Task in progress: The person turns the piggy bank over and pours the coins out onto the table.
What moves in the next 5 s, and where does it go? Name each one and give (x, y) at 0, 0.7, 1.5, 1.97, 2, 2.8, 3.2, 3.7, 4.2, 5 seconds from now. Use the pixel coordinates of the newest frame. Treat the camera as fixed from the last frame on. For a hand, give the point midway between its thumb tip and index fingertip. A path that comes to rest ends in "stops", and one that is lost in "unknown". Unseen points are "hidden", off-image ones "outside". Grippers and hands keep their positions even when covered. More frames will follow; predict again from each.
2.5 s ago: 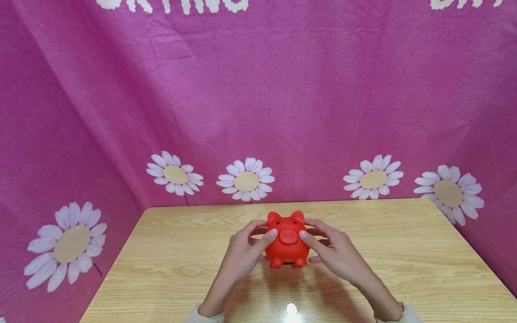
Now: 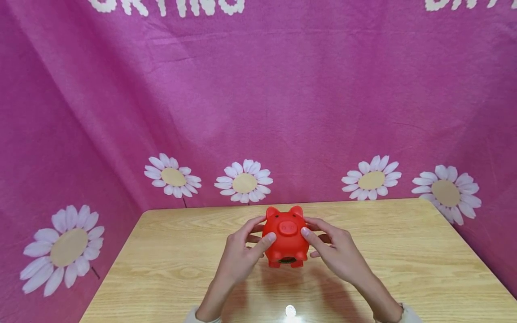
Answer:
red piggy bank: (285, 236) (285, 222) (285, 222) (283, 224) (283, 224) (281, 229) (283, 233) (285, 238) (284, 221) (284, 222)
left hand: (275, 223) (274, 225) (274, 233) (273, 229) (273, 229) (269, 217) (273, 222) (277, 226) (273, 221) (272, 226)
right hand: (301, 223) (304, 224) (306, 236) (304, 229) (304, 229) (300, 224) (298, 224) (299, 225) stops

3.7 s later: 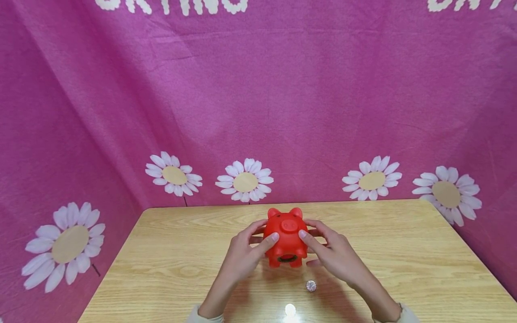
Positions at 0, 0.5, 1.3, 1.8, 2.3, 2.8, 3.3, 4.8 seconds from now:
red piggy bank: (285, 237) (284, 221) (285, 221) (284, 227) (285, 242) (284, 219) (284, 221) (285, 240)

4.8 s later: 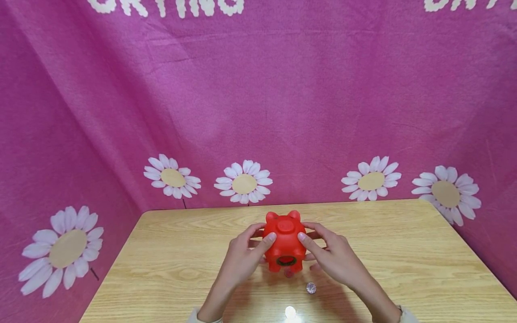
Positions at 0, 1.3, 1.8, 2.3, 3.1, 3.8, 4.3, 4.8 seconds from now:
red piggy bank: (284, 241) (282, 226) (283, 236) (283, 239) (282, 221) (281, 238) (282, 243) (283, 230)

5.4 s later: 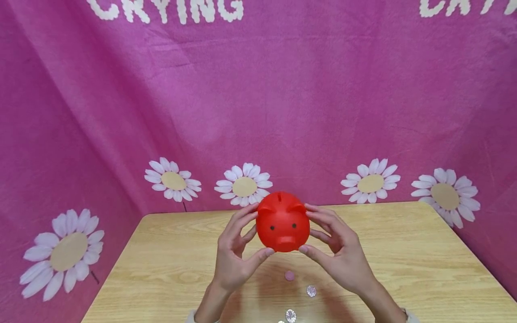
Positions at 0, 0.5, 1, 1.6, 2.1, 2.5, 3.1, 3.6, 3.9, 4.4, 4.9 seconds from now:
red piggy bank: (283, 222) (282, 225) (281, 233) (283, 239) (283, 222) (282, 225) (281, 245) (283, 221) (282, 221) (281, 226) (283, 237)

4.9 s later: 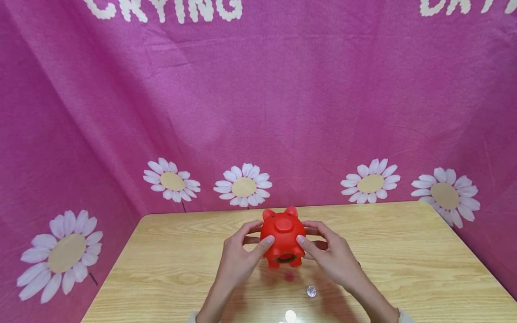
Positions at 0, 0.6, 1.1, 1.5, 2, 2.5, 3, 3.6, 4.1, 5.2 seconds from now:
red piggy bank: (283, 238) (284, 244) (285, 226) (282, 234) (282, 243) (281, 239) (282, 230) (282, 227) (281, 232) (283, 244)
right hand: (298, 228) (299, 232) (304, 230) (299, 228) (296, 231) (297, 230) (299, 228) (301, 232) (299, 229) (297, 239)

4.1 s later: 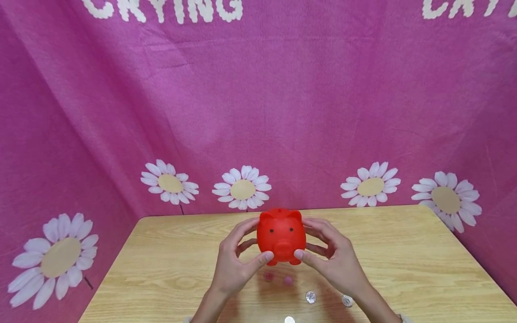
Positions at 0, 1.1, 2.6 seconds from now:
red piggy bank: (281, 236) (283, 248) (283, 256)
left hand: (271, 229) (274, 239) (278, 253)
right hand: (299, 233) (297, 243) (299, 253)

